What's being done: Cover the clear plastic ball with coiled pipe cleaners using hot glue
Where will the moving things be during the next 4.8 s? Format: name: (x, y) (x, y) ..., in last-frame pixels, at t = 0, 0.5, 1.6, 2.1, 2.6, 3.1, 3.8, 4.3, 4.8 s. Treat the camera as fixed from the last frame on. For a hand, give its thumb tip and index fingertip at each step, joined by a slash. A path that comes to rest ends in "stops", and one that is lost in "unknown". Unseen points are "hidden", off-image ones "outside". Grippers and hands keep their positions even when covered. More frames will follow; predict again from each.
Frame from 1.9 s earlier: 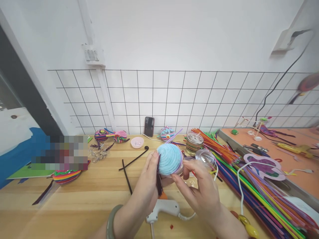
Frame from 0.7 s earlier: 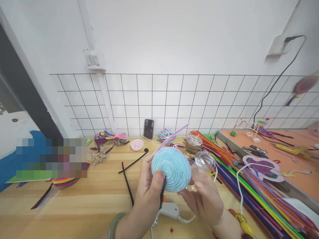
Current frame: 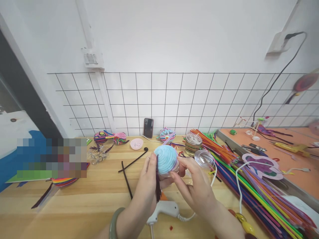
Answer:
left hand: (156, 152)/(163, 153) (156, 153)/(168, 155) (157, 154)/(169, 155) (158, 155)/(170, 155) (157, 154)/(170, 155) (157, 154)/(168, 155) (156, 153)/(167, 154) stops

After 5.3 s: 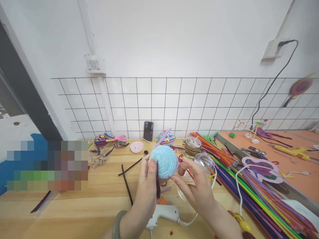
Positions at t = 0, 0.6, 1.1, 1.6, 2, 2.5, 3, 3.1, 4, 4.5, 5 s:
clear plastic ball with blue coils and tassel: (164, 162) (163, 162) (163, 162) (163, 162) (163, 162) (164, 161) (185, 182) (185, 181) (180, 176) (176, 174) (175, 172)
light purple pipe cleaner: (163, 138) (161, 138) (162, 139) (162, 139) (163, 142) (167, 141) (191, 157) (193, 158) (197, 158) (191, 158) (188, 158)
left hand: (155, 157)/(157, 156) (156, 156)/(157, 155) (156, 156)/(157, 157) (155, 156)/(157, 157) (154, 156)/(159, 156) (154, 154)/(161, 155) (185, 191)/(177, 164) (187, 195)/(179, 165) (186, 192)/(171, 157) (182, 188)/(168, 156) (182, 187)/(169, 157)
right hand: (176, 174)/(180, 159) (174, 171)/(178, 156) (174, 172)/(177, 155) (174, 172)/(177, 155) (173, 170)/(175, 154) (188, 152)/(186, 145) (193, 156)/(186, 153) (192, 156)/(187, 158) (197, 154)/(199, 139) (190, 156)/(194, 140) (188, 156)/(194, 138)

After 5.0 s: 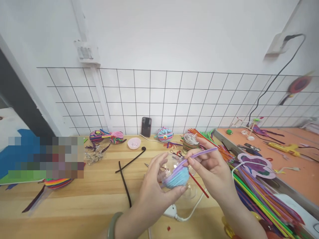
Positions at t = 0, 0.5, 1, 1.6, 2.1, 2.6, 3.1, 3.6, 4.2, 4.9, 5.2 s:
clear plastic ball with blue coils and tassel: (175, 171) (175, 175) (164, 168) (160, 165) (160, 165) (158, 164) (158, 160) (165, 163) (165, 165) (163, 168) (163, 169)
light purple pipe cleaner: (190, 158) (191, 160) (180, 157) (170, 157) (172, 157) (169, 159) (168, 149) (168, 152) (173, 158) (179, 168) (175, 166)
left hand: (182, 187)/(168, 156) (169, 166)/(167, 157) (159, 157)/(159, 150) (151, 153)/(153, 146) (154, 155)/(164, 157) (157, 157)/(166, 153) (151, 154)/(162, 149) (157, 154)/(156, 148) (174, 175)/(159, 148) (170, 179)/(161, 152) (170, 180)/(163, 151)
right hand: (190, 156)/(196, 137) (186, 161)/(192, 145) (191, 158)/(193, 159) (185, 166)/(178, 162) (181, 168)/(169, 163) (178, 172)/(165, 157) (177, 168)/(166, 152) (175, 167)/(169, 152) (177, 169)/(171, 152) (183, 168)/(177, 164) (185, 170)/(172, 161)

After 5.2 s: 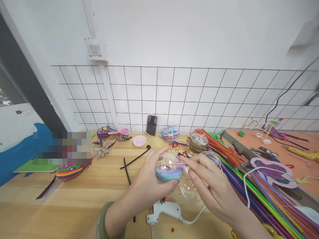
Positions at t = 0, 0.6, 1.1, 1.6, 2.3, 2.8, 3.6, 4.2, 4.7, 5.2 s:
clear plastic ball with blue coils and tassel: (169, 168) (170, 169) (170, 170) (172, 171) (171, 169) (169, 168) (152, 152) (148, 146) (141, 141) (137, 137)
light purple pipe cleaner: (182, 165) (178, 173) (182, 171) (187, 167) (186, 163) (184, 160) (180, 149) (172, 182) stops
white hot glue gun: (159, 209) (159, 209) (159, 209) (159, 209) (159, 209) (159, 209) (159, 209) (156, 205) (153, 199) (208, 159)
left hand: (176, 180)/(169, 150) (178, 183)/(171, 149) (177, 172)/(172, 151) (171, 162)/(170, 152) (167, 157)/(168, 149) (165, 155)/(166, 148) (144, 139)/(152, 140) (138, 137)/(147, 135) (152, 153)/(132, 131) (147, 148)/(129, 126)
right hand: (193, 171)/(179, 160) (186, 173)/(179, 174) (188, 173)/(181, 175) (191, 170)/(184, 168) (193, 170)/(184, 167) (191, 172)/(180, 167) (188, 162)/(182, 155) (173, 212)/(165, 202) (169, 199)/(160, 192) (196, 169)/(191, 183)

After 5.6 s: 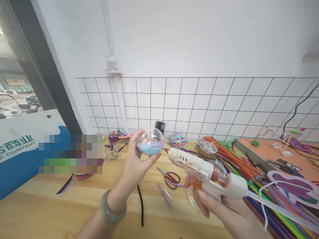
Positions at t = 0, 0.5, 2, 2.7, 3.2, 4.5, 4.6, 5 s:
clear plastic ball with blue coils and tassel: (150, 141) (152, 143) (153, 143) (153, 143) (153, 143) (137, 137) (139, 138) (154, 144)
light purple pipe cleaner: (179, 185) (179, 185) (179, 185) (179, 185) (179, 185) (179, 185) (179, 185) (184, 173)
white hot glue gun: (207, 176) (205, 176) (208, 177) (207, 177) (208, 175) (158, 216) stops
left hand: (160, 153)/(144, 131) (161, 154)/(146, 132) (161, 156)/(146, 131) (161, 156)/(146, 132) (161, 155)/(145, 131) (144, 140)/(129, 128) (146, 142)/(131, 129) (161, 153)/(146, 134)
right hand: (197, 190)/(201, 206) (196, 193)/(210, 214) (197, 189)/(187, 188) (196, 189)/(186, 186) (197, 188)/(189, 187) (168, 221)/(164, 210) (174, 198)/(172, 199) (178, 184)/(172, 186)

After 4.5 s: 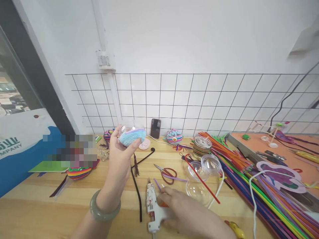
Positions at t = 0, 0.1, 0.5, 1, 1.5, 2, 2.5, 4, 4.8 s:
clear plastic ball with blue coils and tassel: (132, 135) (134, 136) (150, 141) (159, 149) (172, 160) (173, 162) (173, 162) (173, 165) (172, 166)
light purple pipe cleaner: (178, 179) (178, 179) (181, 168) (185, 155) (182, 164) (179, 165) (177, 164) (180, 169) (179, 169)
left hand: (139, 138)/(124, 126) (142, 139)/(126, 126) (157, 150)/(141, 132) (167, 159)/(152, 136) (177, 172)/(168, 144) (179, 174)/(171, 146) (179, 171)/(171, 147) (176, 165)/(170, 149) (176, 166)/(170, 151)
right hand: (166, 216)/(161, 206) (171, 193)/(169, 194) (175, 179)/(169, 181) (192, 161)/(186, 158) (195, 172)/(184, 166) (194, 176)/(180, 168) (193, 177)/(180, 169) (190, 178)/(180, 172) (190, 178)/(178, 171)

